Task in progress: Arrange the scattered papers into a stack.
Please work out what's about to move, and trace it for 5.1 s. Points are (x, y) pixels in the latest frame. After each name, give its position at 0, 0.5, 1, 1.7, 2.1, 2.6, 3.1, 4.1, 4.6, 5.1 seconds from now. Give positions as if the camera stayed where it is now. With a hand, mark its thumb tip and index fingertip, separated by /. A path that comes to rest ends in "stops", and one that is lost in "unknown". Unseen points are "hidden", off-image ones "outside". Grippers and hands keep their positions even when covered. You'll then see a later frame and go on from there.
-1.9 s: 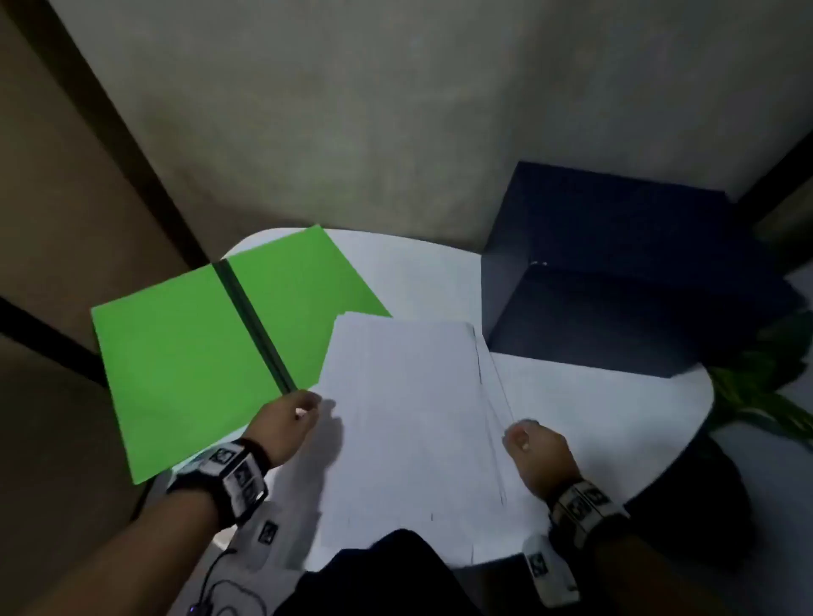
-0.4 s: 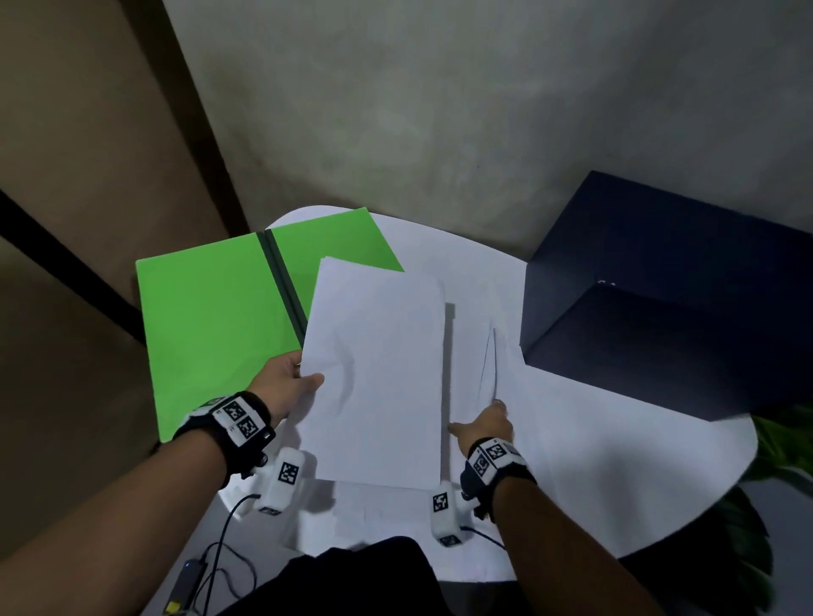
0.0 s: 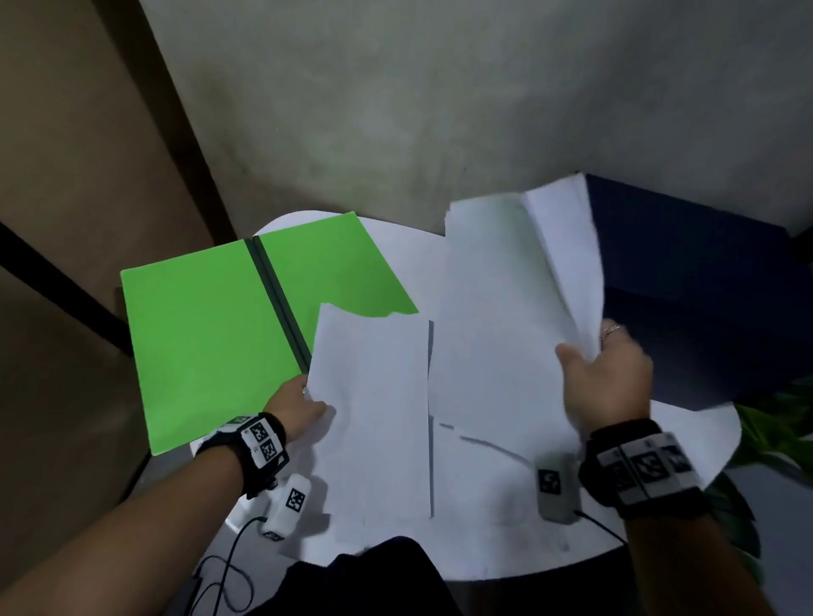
stack of white papers: (371, 419) (392, 429) (363, 385) (371, 409) (399, 403) (351, 372) (343, 370) (382, 420) (382, 423) (344, 389)
white paper sheets: (514, 324) (408, 423) hidden hidden hidden hidden hidden hidden hidden hidden
white paper sheets: hidden hidden (467, 393) (517, 327) (415, 390) hidden hidden hidden hidden hidden
white paper sheets: hidden hidden hidden hidden hidden (460, 389) (467, 389) (557, 286) (392, 416) hidden
left hand: (324, 405)/(325, 390) (331, 364)/(336, 398) (312, 389)/(307, 369) (330, 409)/(329, 395) (333, 352)/(319, 378) (299, 374)/(296, 351) (287, 379)/(285, 356) (320, 414)/(330, 396) (339, 387)/(323, 389) (295, 392)/(288, 370)
right hand: (564, 346)/(575, 335) (473, 404)/(484, 379) (456, 431)/(508, 411) (572, 347)/(584, 341) (467, 388)/(482, 373) (440, 419)/(484, 411) (460, 416)/(506, 389) (585, 298)/(624, 276) (441, 397)/(448, 384) (444, 426)/(507, 418)

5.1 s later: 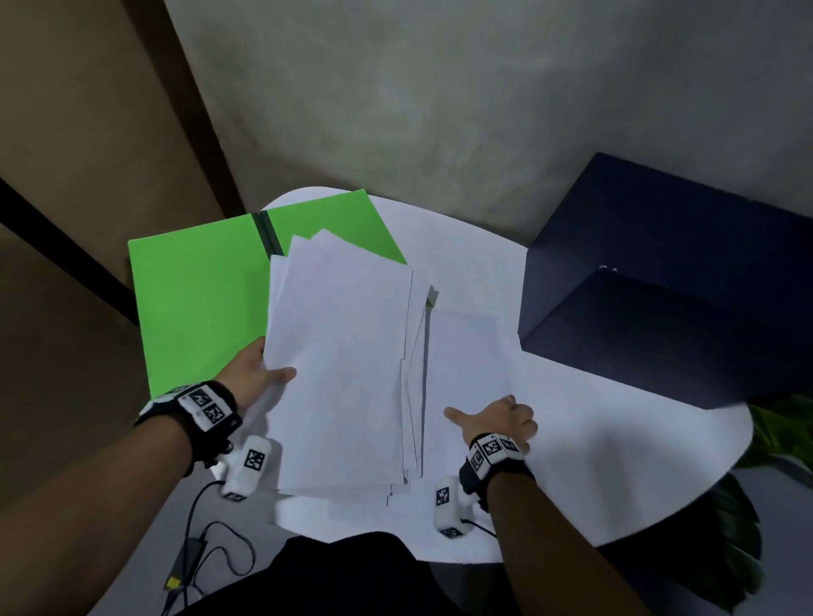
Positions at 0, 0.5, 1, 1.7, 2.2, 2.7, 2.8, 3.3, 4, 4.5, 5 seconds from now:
stack of white papers: (346, 368) (353, 384) (339, 423) (371, 387) (355, 382) (360, 386) (365, 387) (379, 400) (398, 231) (393, 299) (322, 277)
white paper sheets: (467, 378) (479, 372) (436, 337) hidden hidden hidden hidden hidden hidden hidden hidden
white paper sheets: hidden hidden hidden (469, 381) (477, 401) (536, 309) (567, 256) (396, 393) hidden hidden hidden
left hand: (295, 369)/(290, 347) (308, 383)/(306, 357) (314, 359)/(309, 375) (318, 376)/(295, 357) (301, 372)/(270, 350) (305, 375)/(276, 354) (310, 377)/(283, 355) (329, 353)/(308, 359) (320, 280)/(308, 249) (347, 326)/(340, 298) (286, 300)/(277, 287)
right hand: (445, 411)/(510, 407) (508, 375)/(524, 365) (492, 334)/(506, 326) (459, 412)/(483, 406) (508, 421)/(530, 398) (575, 334)/(590, 326) (597, 302)/(618, 291) (436, 386)/(461, 367) (463, 297)/(480, 296) (432, 329)/(461, 309) (454, 417)/(513, 398)

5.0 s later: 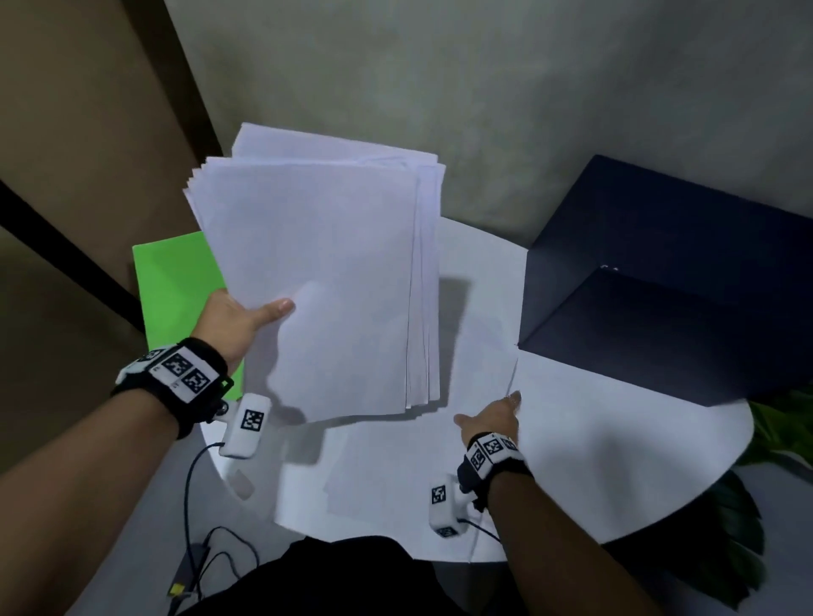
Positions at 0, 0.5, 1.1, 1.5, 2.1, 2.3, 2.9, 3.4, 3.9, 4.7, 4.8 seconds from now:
stack of white papers: (328, 279) (351, 394) (352, 398) (353, 399) (347, 399) (347, 400) (337, 432) (370, 399) (368, 401) (389, 407) (387, 425)
white paper sheets: (464, 419) (511, 319) hidden hidden hidden hidden hidden hidden hidden hidden hidden
white paper sheets: hidden hidden (467, 378) (466, 385) (472, 396) (478, 381) (446, 323) hidden hidden hidden hidden
white paper sheets: hidden hidden hidden hidden hidden hidden hidden (482, 385) (474, 378) (572, 227) (526, 260)
left hand: (293, 303)/(284, 290) (318, 382)/(280, 402) (322, 373)/(289, 380) (312, 381)/(292, 378) (307, 381)/(281, 374) (306, 382)/(284, 375) (308, 354)/(290, 369) (312, 385)/(288, 369) (310, 387)/(279, 370) (338, 391)/(326, 376) (346, 393)/(337, 380)
right hand: (458, 417)/(516, 398) (563, 302)/(567, 305) (447, 397)/(501, 393) (456, 417)/(494, 428) (489, 407)/(516, 386) (516, 384)/(526, 375) (497, 318)/(511, 310) (468, 405)/(526, 387) (456, 402)/(485, 395) (566, 275)/(585, 253) (548, 286)/(564, 267)

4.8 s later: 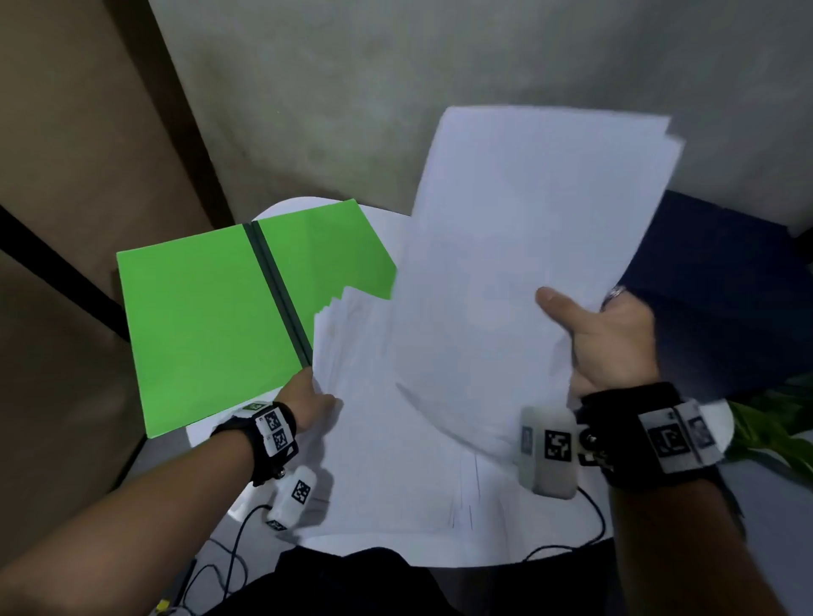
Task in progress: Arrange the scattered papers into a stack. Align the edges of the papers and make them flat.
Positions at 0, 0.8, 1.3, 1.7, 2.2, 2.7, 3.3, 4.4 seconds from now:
stack of white papers: (379, 432) (397, 412) (370, 404) (377, 409) (394, 411) (376, 403) (371, 429) (461, 260)
white paper sheet: hidden hidden (468, 394) (533, 293) (415, 414) hidden hidden hidden
white paper sheet: hidden hidden hidden hidden hidden (474, 396) (497, 305) hidden
left hand: (336, 400)/(328, 387) (355, 383)/(334, 374) (323, 384)/(300, 370) (326, 384)/(308, 378) (345, 350)/(321, 366) (332, 382)/(304, 366) (340, 375)/(335, 367) (376, 267)/(378, 255)
right hand: (536, 293)/(551, 274) (475, 407)/(495, 389) (464, 412)/(481, 416) (540, 292)/(567, 283) (455, 384)/(477, 382) (469, 411)/(479, 418) (544, 301)/(549, 292) (521, 300)/(528, 307)

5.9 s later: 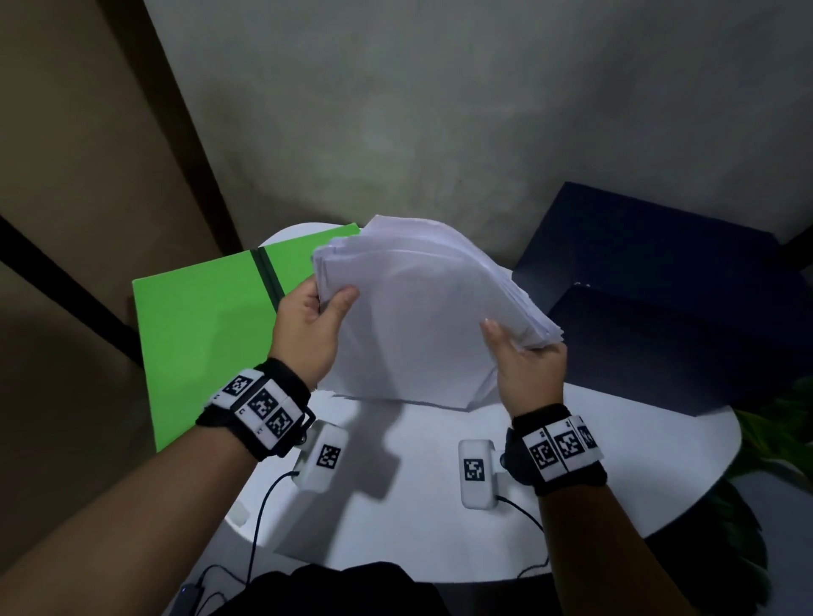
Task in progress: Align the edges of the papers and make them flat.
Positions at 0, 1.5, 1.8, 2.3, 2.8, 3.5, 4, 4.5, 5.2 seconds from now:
stack of white papers: (422, 320) (418, 330) (417, 335) (414, 335) (411, 334) (418, 347) (427, 342) (427, 342) (425, 333)
left hand: (352, 290)/(356, 280) (351, 215)/(354, 234) (352, 220)/(359, 226) (349, 230)/(350, 224) (346, 239)/(346, 229) (380, 294)/(361, 265) (358, 249)/(360, 244) (358, 242)/(370, 245) (378, 287)/(368, 262)
right hand: (484, 325)/(493, 315) (490, 298)/(501, 282) (484, 307)/(491, 288) (474, 316)/(530, 284) (474, 306)/(500, 285) (475, 329)/(500, 310) (511, 294)/(513, 293) (520, 297)/(515, 291) (488, 319)/(506, 314)

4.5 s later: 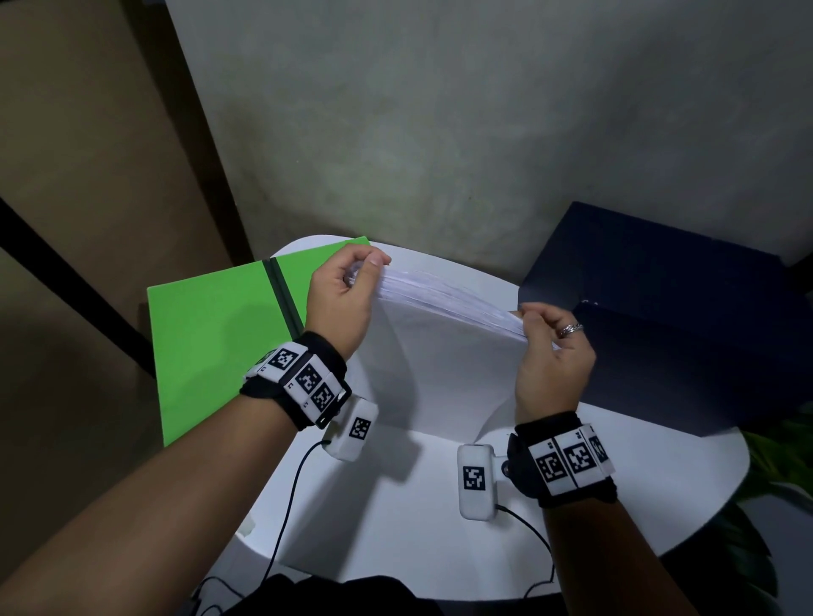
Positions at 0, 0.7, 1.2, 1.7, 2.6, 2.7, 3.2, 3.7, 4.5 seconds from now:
stack of white papers: (438, 356) (436, 347) (430, 353) (445, 358) (448, 278) (465, 298) (462, 350) (448, 357) (455, 354)
left hand: (373, 256)/(385, 260) (391, 301)/(382, 276) (390, 308)/(382, 281) (420, 309)/(380, 208) (348, 319)/(343, 307) (363, 345)/(323, 326) (403, 290)/(396, 277) (407, 317)/(391, 292) (402, 273)/(401, 257)
right hand: (530, 314)/(526, 308) (498, 334)/(517, 330) (492, 337)/(496, 343) (474, 324)/(482, 327) (515, 301)/(521, 294) (501, 306)/(512, 298) (518, 321)/(531, 308) (501, 352)/(535, 321) (500, 350)/(546, 312)

